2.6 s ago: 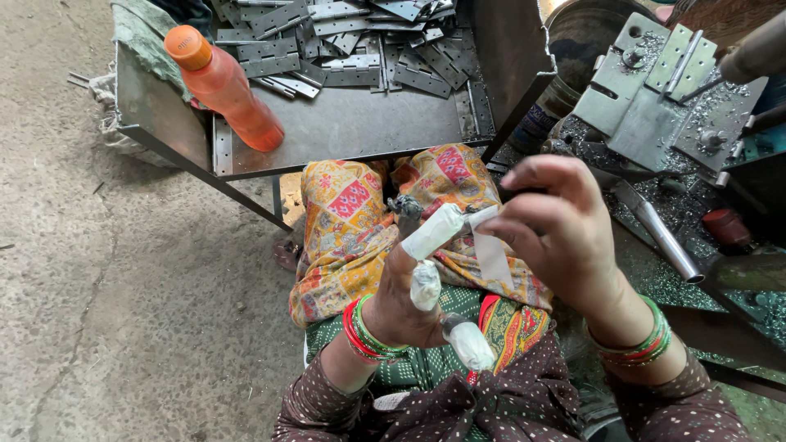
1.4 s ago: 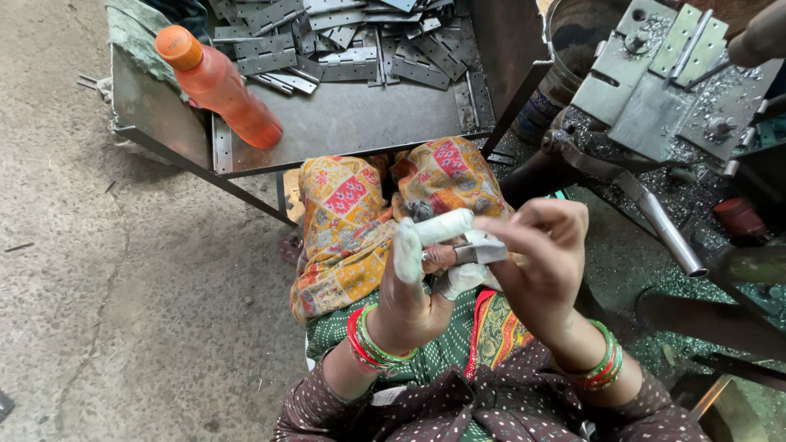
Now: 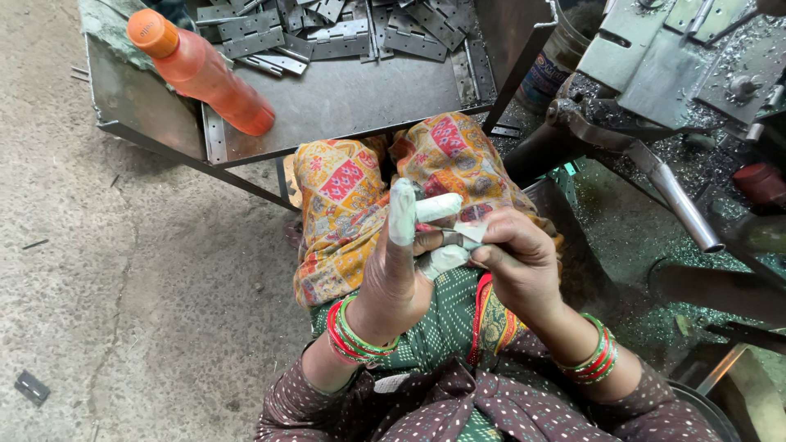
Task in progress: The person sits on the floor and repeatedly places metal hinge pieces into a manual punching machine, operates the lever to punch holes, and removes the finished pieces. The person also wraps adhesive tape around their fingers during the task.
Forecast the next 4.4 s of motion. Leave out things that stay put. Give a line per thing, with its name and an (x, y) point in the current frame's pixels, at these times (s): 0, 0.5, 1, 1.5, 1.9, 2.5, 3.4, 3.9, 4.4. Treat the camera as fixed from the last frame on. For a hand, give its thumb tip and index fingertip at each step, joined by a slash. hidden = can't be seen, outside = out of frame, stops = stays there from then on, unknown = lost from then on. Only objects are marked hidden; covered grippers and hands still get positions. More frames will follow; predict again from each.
strip of white adhesive tape: (468, 233) (453, 221) (446, 224) (452, 241) (459, 236) (461, 240) hidden hidden hidden
left hand: (444, 254)/(400, 192) (437, 235)/(377, 166) (445, 234)/(377, 159) (424, 249)/(383, 142) (439, 243)/(399, 152) (437, 249)/(384, 164) (461, 272)/(365, 220) (478, 321)/(427, 268) (468, 312)/(401, 232)
right hand: (474, 257)/(477, 246) (507, 229)/(457, 204) (465, 232)/(463, 223) (480, 266)/(466, 240) (474, 255)/(461, 224) (464, 250)/(446, 239) (475, 207)/(455, 231) (469, 179)/(443, 206) (468, 174)/(448, 204)

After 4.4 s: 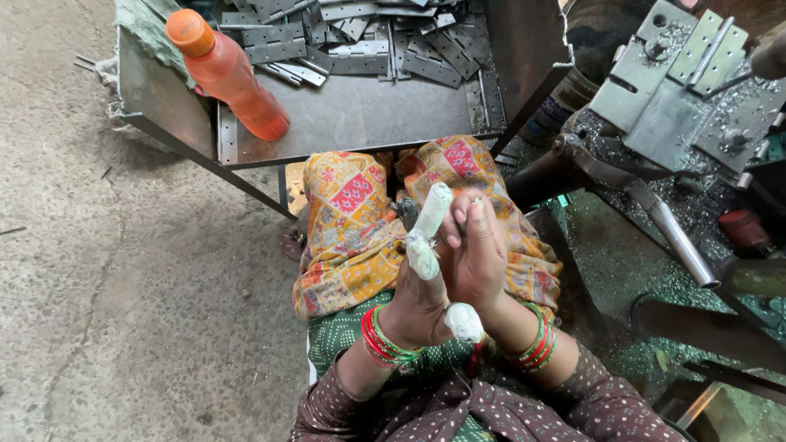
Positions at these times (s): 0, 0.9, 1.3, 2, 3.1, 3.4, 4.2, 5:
left hand: (477, 326)/(421, 243) (479, 314)/(468, 254) (331, 216)/(372, 152) (398, 214)/(378, 158) (348, 82)/(396, 59) (349, 88)/(392, 64) (393, 99)/(367, 76) (446, 149)/(434, 103)
right hand: (484, 193)/(463, 220) (490, 204)/(472, 226) (545, 178)/(465, 158) (450, 161)/(433, 182) (447, 165)/(424, 171) (437, 167)/(419, 174) (412, 194)/(405, 198) (475, 135)/(451, 147)

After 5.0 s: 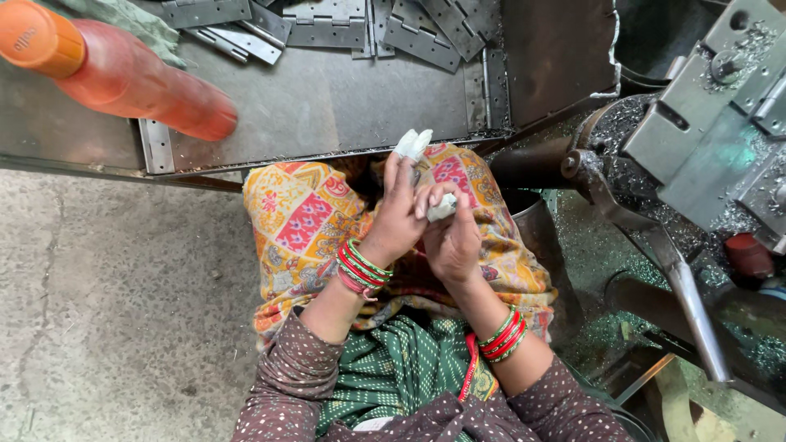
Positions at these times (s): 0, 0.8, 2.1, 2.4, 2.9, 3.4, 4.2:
steel hinge: hidden hidden (408, 71) (395, 139) (394, 141) (372, 127) (395, 131)
open steel hinge with holes: (324, 23) (324, 23) (304, 71) (317, 85) stops
left hand: (432, 203)/(420, 140) (438, 178)/(433, 132) (352, 101)/(353, 89) (345, 128)/(341, 106) (394, 166)/(369, 128) (361, 149)/(354, 133) (395, 153)/(370, 138)
right hand: (469, 197)/(438, 206) (460, 184)/(439, 179) (409, 193)/(389, 201) (418, 205)/(398, 211) (417, 215)/(395, 221) (430, 222)/(406, 223) (462, 195)/(437, 199)

